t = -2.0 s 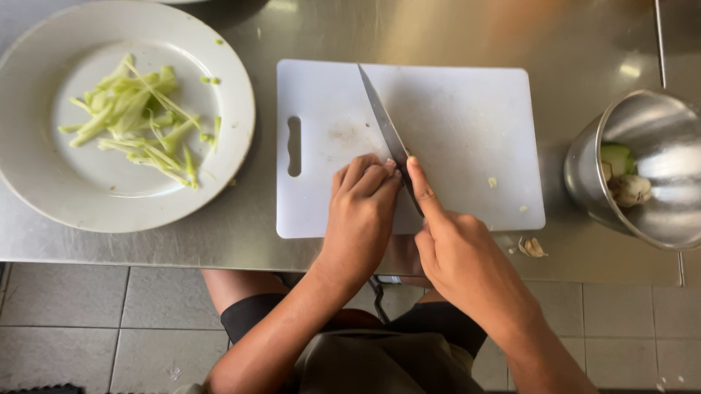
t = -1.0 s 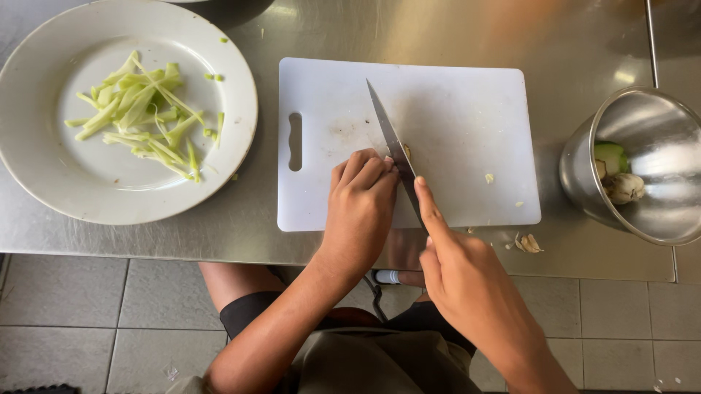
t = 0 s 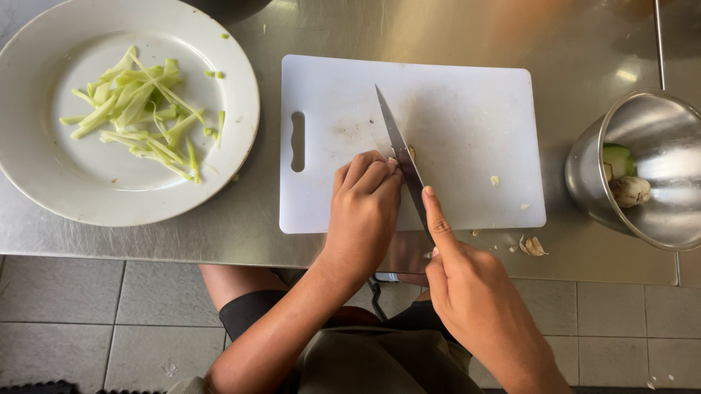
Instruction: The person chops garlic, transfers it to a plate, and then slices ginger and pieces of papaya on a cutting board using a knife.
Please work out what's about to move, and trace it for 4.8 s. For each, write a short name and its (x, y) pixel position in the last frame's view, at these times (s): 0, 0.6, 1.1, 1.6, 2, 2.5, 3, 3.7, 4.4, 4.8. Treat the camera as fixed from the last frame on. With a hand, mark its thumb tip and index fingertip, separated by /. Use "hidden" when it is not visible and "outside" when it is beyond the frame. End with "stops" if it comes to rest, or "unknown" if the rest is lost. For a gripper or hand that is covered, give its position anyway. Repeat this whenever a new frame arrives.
kitchen knife with black handle: (412, 177) (410, 178) (403, 156) (413, 183) (412, 181) (407, 173) (416, 189) (398, 157) (412, 186) (410, 185)
right hand: (432, 260)/(429, 180) (432, 263)/(428, 184) (426, 236)/(421, 164) (439, 266)/(430, 186) (438, 268)/(431, 189) (429, 255)/(423, 179) (440, 272)/(433, 195) (424, 239)/(417, 165) (441, 267)/(432, 187) (437, 266)/(429, 187)

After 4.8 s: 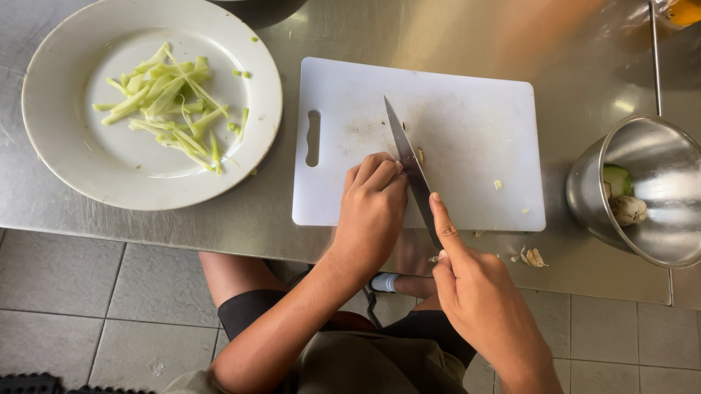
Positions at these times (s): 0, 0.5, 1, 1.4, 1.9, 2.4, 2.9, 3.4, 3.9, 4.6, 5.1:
kitchen knife with black handle: (418, 184) (410, 167) (439, 194) (456, 198) (453, 211) (468, 212) (465, 209) (465, 208) (457, 209) (455, 192) (442, 179)
bunch of brown ginger strips: (403, 167) (401, 165) (411, 172) (411, 172) (411, 172) (413, 184) (414, 187) (408, 182) (393, 193) (393, 176) (373, 153)
left hand: (399, 189)/(404, 176) (400, 186)/(405, 174) (400, 187)/(400, 181) (397, 181)/(403, 171) (385, 142)/(406, 131) (408, 193)/(414, 195) (406, 189)/(406, 193) (408, 185)/(402, 188) (392, 199)/(394, 200) (386, 180)/(388, 177) (377, 162)/(378, 155)
right hand: (440, 261)/(437, 186) (429, 246)/(426, 170) (457, 263)/(463, 193) (471, 267)/(477, 196) (468, 274)/(473, 213) (482, 284)/(489, 226) (480, 278)/(486, 220) (480, 276)/(482, 215) (474, 277)/(477, 215) (470, 254)/(470, 187) (455, 239)/(458, 179)

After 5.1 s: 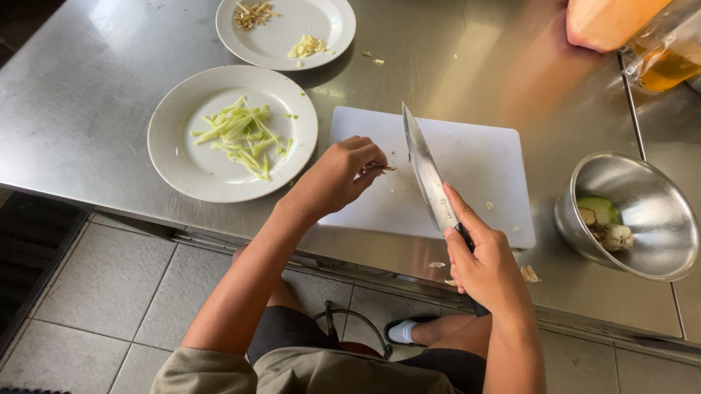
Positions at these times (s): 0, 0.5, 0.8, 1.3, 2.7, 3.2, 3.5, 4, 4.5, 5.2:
kitchen knife with black handle: (430, 184) (407, 173) (368, 120) (337, 15) (384, 38) (473, 197) (520, 246) (513, 222) (502, 210) (493, 209)
bunch of brown ginger strips: (378, 167) (357, 139) (330, 90) outside (251, 15) stops
left hand: (380, 173)/(381, 167) (358, 146)/(360, 137) (336, 95)/(335, 86) outside (321, 1)/outside (427, 169)/(424, 165) (459, 210)/(458, 202) (468, 231)/(469, 220) (465, 234)/(466, 222) (461, 231)/(462, 214)
right hand: (445, 232)/(444, 185) (424, 220)/(421, 172) (387, 164)/(380, 113) (360, 53)/(346, 7) (407, 77)/(394, 27) (483, 251)/(490, 204) (525, 306)/(537, 255) (513, 277)/(530, 231) (505, 263)/(517, 220) (498, 262)/(509, 216)

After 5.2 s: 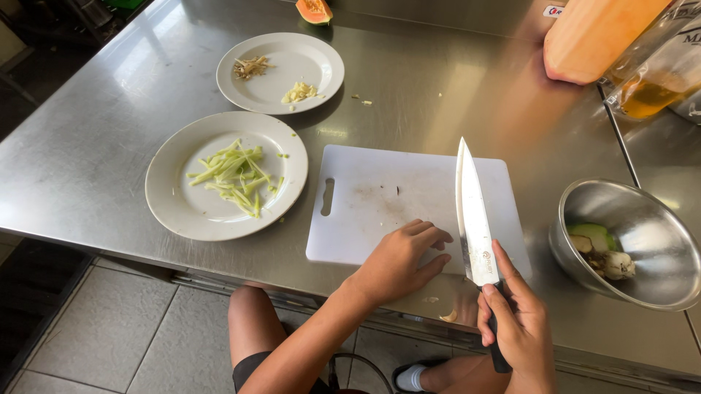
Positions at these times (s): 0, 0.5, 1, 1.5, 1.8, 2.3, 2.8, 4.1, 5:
kitchen knife with black handle: (478, 238) (477, 238) (477, 235) (460, 152) (438, 126) (381, 34) outside (446, 92) (475, 251)
large papaya wedge with seeds: (314, 11) (314, 11) (314, 11) (314, 11) (314, 11) (314, 11) outside (416, 126) (437, 225)
left hand: (446, 260)/(446, 243) (445, 261)/(447, 240) (447, 261)/(449, 241) (432, 181)/(425, 165) (378, 85)/(366, 74) (352, 28)/(340, 25) (352, 15)/outside (412, 166)/(412, 99) (431, 250)/(436, 205)
right hand: (486, 290)/(493, 245) (485, 288)/(492, 243) (486, 286)/(493, 242) (464, 199)/(482, 151) (441, 157)/(458, 120) (390, 65)/(406, 40) (370, 21)/outside (455, 138)/(473, 113) (492, 316)/(490, 254)

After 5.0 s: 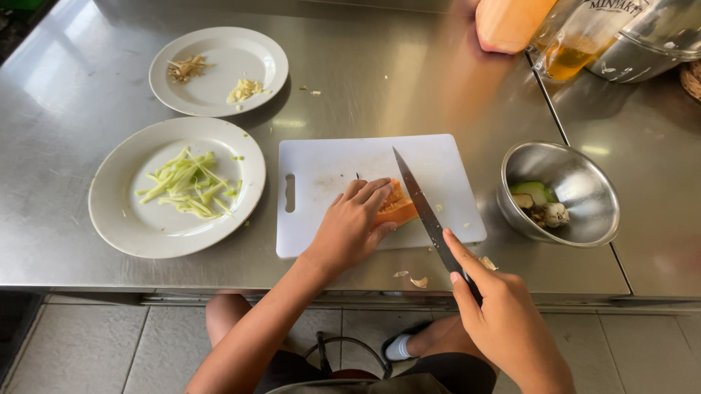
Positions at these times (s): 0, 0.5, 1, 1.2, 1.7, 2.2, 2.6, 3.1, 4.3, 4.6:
kitchen knife with black handle: (430, 222) (426, 227) (422, 221) (415, 212) (410, 207) (416, 208) (416, 215) (417, 217) (409, 220) (416, 221)
large papaya wedge with seeds: (394, 204) (394, 209) (390, 199) (388, 196) (380, 193) (376, 200) stops
left hand: (392, 228)/(391, 185) (392, 228)/(395, 190) (390, 224)/(391, 189) (388, 225)/(388, 191) (381, 217)/(375, 179) (480, 53)/outside (495, 94)/(484, 43) (469, 132)/(476, 85) unknown
right hand: (453, 279)/(444, 222) (446, 284)/(439, 226) (452, 286)/(440, 227) (443, 280)/(434, 218) (436, 272)/(427, 209) (439, 270)/(429, 207) (438, 276)/(429, 212) (435, 277)/(427, 213) (431, 277)/(422, 216) (436, 282)/(427, 220)

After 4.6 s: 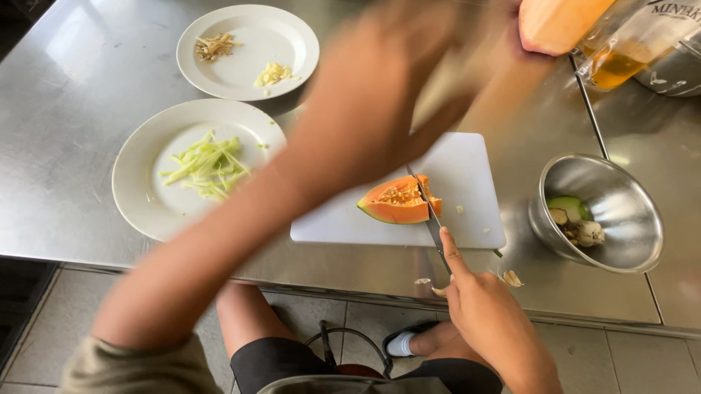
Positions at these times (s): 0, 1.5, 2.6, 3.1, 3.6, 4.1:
kitchen knife with black handle: (434, 223) (441, 205) (469, 208) (465, 211) (580, 218) (692, 281)
large papaya wedge with seeds: (395, 201) (372, 114) (376, 98) (383, 99) (526, 132) (609, 227)
left hand: (448, 115)/(432, 60) (369, 145)/(360, 101) (423, 205)/(419, 149) (391, 132)/(373, 83) (512, 165)/(507, 108) (596, 254)/(595, 200)
right hand: (451, 289)/(446, 222) (457, 255)/(456, 199) (474, 253)/(492, 210) (470, 250)/(487, 209) (572, 275)/(606, 249) (669, 338)/outside

